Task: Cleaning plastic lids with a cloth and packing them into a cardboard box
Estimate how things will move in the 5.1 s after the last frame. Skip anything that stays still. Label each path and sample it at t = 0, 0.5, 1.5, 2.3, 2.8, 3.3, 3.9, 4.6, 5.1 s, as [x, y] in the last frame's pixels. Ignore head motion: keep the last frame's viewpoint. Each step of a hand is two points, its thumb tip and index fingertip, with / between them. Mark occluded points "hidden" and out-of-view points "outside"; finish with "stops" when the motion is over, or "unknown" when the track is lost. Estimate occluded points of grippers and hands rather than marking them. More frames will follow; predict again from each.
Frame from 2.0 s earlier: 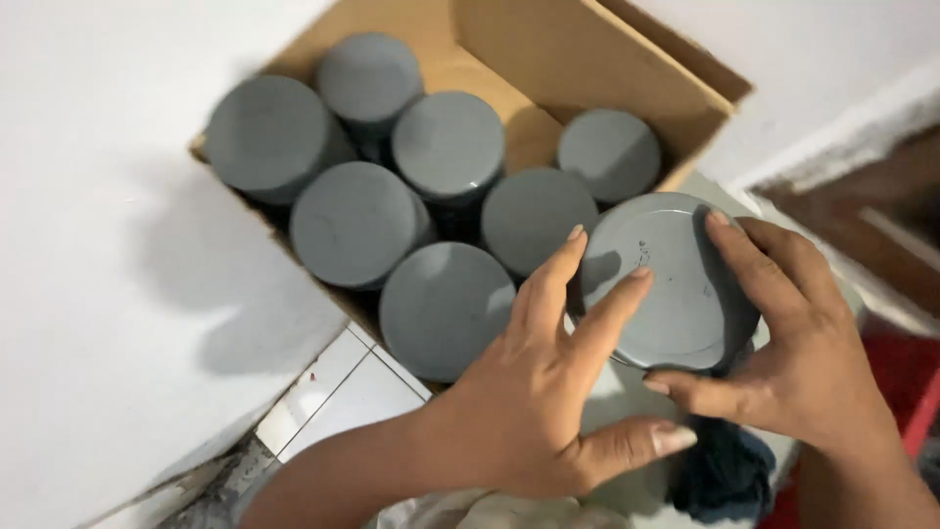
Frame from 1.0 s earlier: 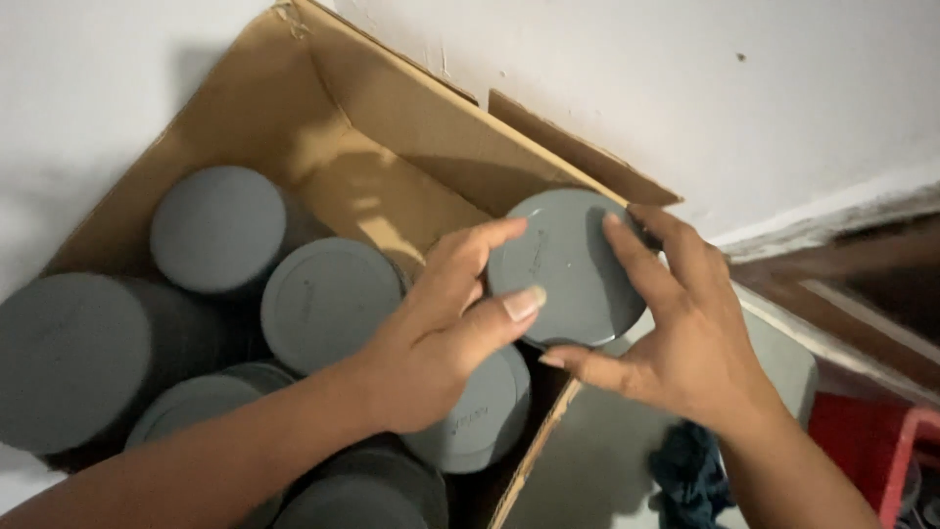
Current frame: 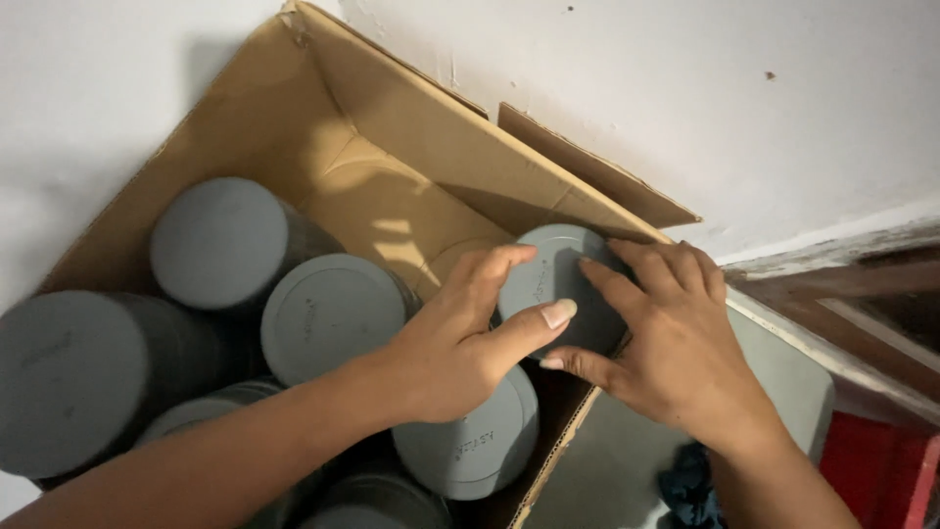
left hand: [558, 305]/[537, 253] [571, 344]/[522, 254] outside outside outside outside outside [779, 514]/[764, 498] [778, 510]/[760, 503]
right hand: [553, 365]/[587, 261] [554, 355]/[564, 273] [719, 437]/[738, 415] [775, 456]/[788, 441] [703, 419]/[701, 400] [730, 443]/[736, 423] [719, 417]/[726, 401] [725, 479]/[732, 462] [705, 473]/[722, 461]

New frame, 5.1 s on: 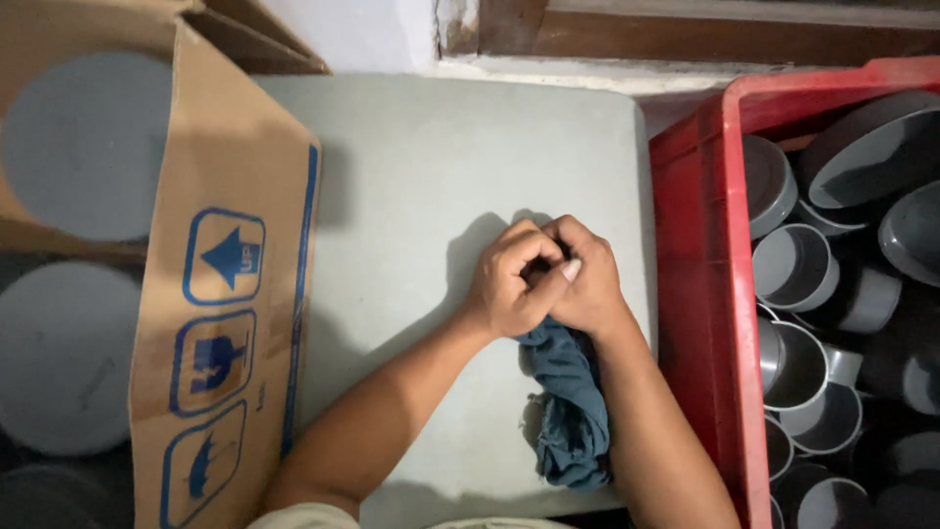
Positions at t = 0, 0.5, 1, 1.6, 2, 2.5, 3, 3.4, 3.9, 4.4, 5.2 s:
left hand: [574, 265]/[558, 269] [565, 257]/[553, 271] [671, 287]/[653, 284] [870, 377]/[859, 343] [844, 367]/[828, 342] [864, 373]/[863, 329] [888, 390]/[927, 343] outside outside outside outside
right hand: [533, 272]/[541, 249] [541, 262]/[538, 251] [625, 298]/[619, 269] [828, 380]/[836, 351] [787, 387]/[808, 341] [898, 388]/[933, 336] outside outside outside outside outside

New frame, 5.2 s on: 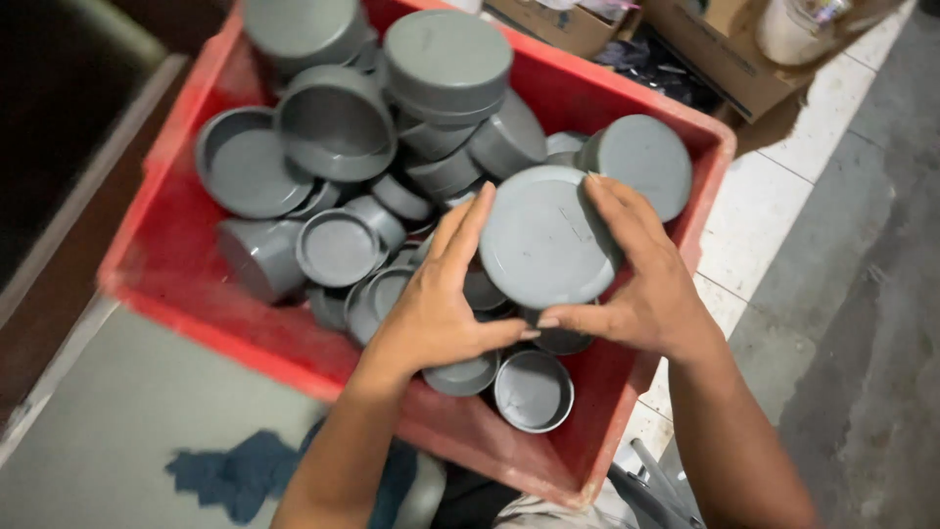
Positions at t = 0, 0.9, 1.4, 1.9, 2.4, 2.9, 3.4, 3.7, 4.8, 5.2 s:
grey round plastic lid: [551, 238] outside outside outside outside outside outside outside [174, 522] outside
dark blue cloth: [257, 473] [257, 473] [257, 473] [291, 462] outside [181, 526] outside [217, 519] [219, 522] [211, 510]
left hand: [530, 332]/[488, 189] outside outside outside outside outside outside outside outside/[142, 524] outside
right hand: [550, 327]/[591, 184] outside/[101, 491] outside [238, 428]/[214, 418] outside [152, 507]/outside outside [191, 526]/outside outside outside

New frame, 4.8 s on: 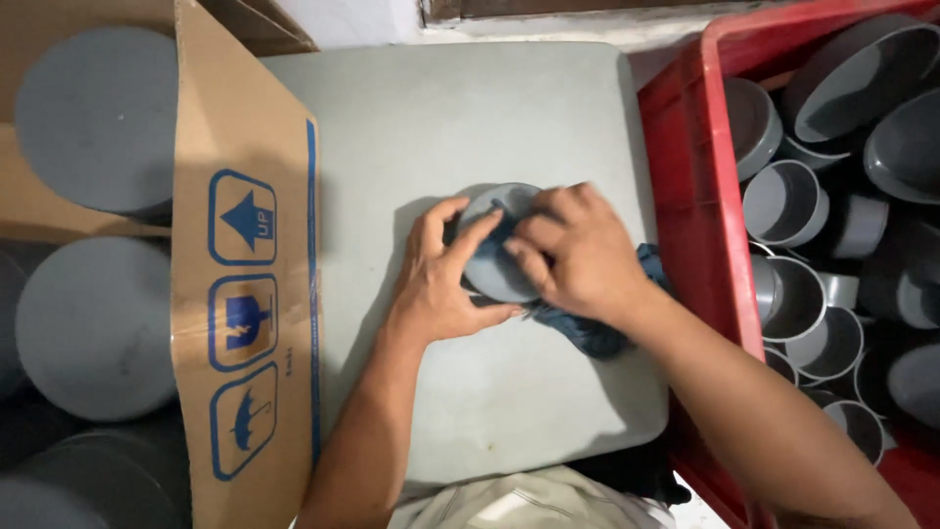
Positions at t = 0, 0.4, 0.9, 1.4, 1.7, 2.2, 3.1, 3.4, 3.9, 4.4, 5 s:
grey round plastic lid: [508, 242] [515, 256] [511, 250] [495, 240] [497, 242] [508, 245] [494, 244] [488, 216] [502, 182] [497, 187] [514, 179]
dark blue cloth: [585, 294] [591, 277] [580, 232] [557, 257] [556, 249] [554, 247] [539, 241] [569, 222] [510, 263] [626, 158] [519, 217]
left hand: [514, 314]/[498, 216] [520, 326]/[510, 224] [522, 310]/[486, 203] [515, 300]/[488, 208] [508, 305]/[495, 207] [507, 305]/[492, 232] [518, 303]/[492, 216] [520, 276]/[490, 189] [500, 189]/[503, 163] [535, 245]/[497, 170] [538, 223]/[517, 183]
right hand: [514, 250]/[520, 238] [541, 260]/[536, 241] [494, 315]/[469, 266] [508, 299]/[501, 260] [523, 277]/[514, 233] [520, 273]/[512, 220] [521, 262]/[525, 207] [551, 212]/[577, 160] [489, 321]/[465, 238] [605, 155]/[625, 144] [578, 220]/[565, 162]

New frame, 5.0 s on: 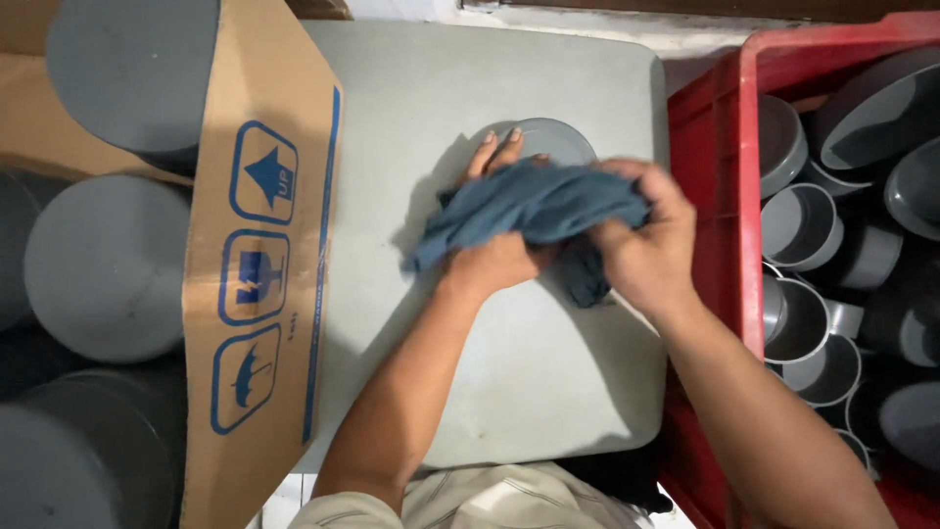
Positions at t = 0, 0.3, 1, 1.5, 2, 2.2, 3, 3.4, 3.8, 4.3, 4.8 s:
grey round plastic lid: [540, 170] [510, 201] [527, 214] [535, 210] [534, 211] [533, 211] [531, 212] stops
dark blue cloth: [540, 210] [546, 211] [555, 199] [558, 203] [570, 190] [572, 190] [551, 208] [540, 231] [535, 247] [531, 247] [541, 237]
left hand: [559, 219]/[543, 175] [535, 256]/[522, 188] [537, 273]/[521, 178] [521, 277]/[536, 142] [556, 250]/[543, 147] [558, 234]/[542, 148] [528, 271]/[526, 164] [543, 283]/[521, 167] [516, 292]/[519, 154] [525, 296]/[522, 169] [532, 289]/[531, 178]
right hand: [601, 220]/[596, 159] [640, 178]/[620, 171] [562, 234]/[553, 165] [548, 242]/[548, 169] [573, 236]/[564, 167] [577, 237]/[567, 168] [547, 250]/[536, 181] [533, 263]/[526, 222] [504, 288]/[507, 244] [508, 289]/[527, 262] [521, 260]/[546, 258]

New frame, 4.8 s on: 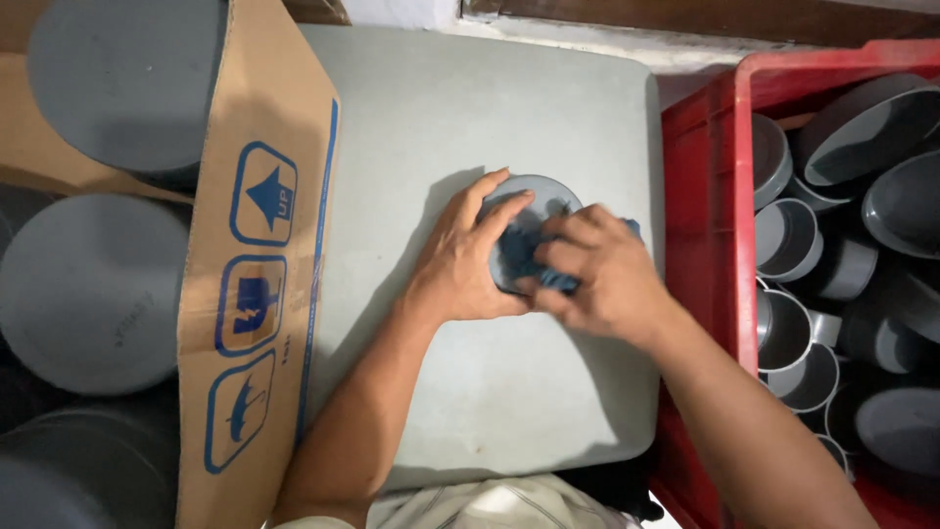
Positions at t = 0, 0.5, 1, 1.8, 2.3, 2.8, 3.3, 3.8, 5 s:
dark blue cloth: [543, 256] [559, 242] [568, 251] [563, 267] [555, 263] [553, 256] [574, 259] [552, 253] [567, 233]
right hand: [524, 280]/[549, 277] [534, 269]/[557, 244] [546, 267]/[549, 229] [518, 304]/[520, 274] [521, 309]/[516, 268] [513, 292]/[513, 260] [525, 286]/[526, 250] [524, 280]/[531, 254] [545, 240]/[559, 227]

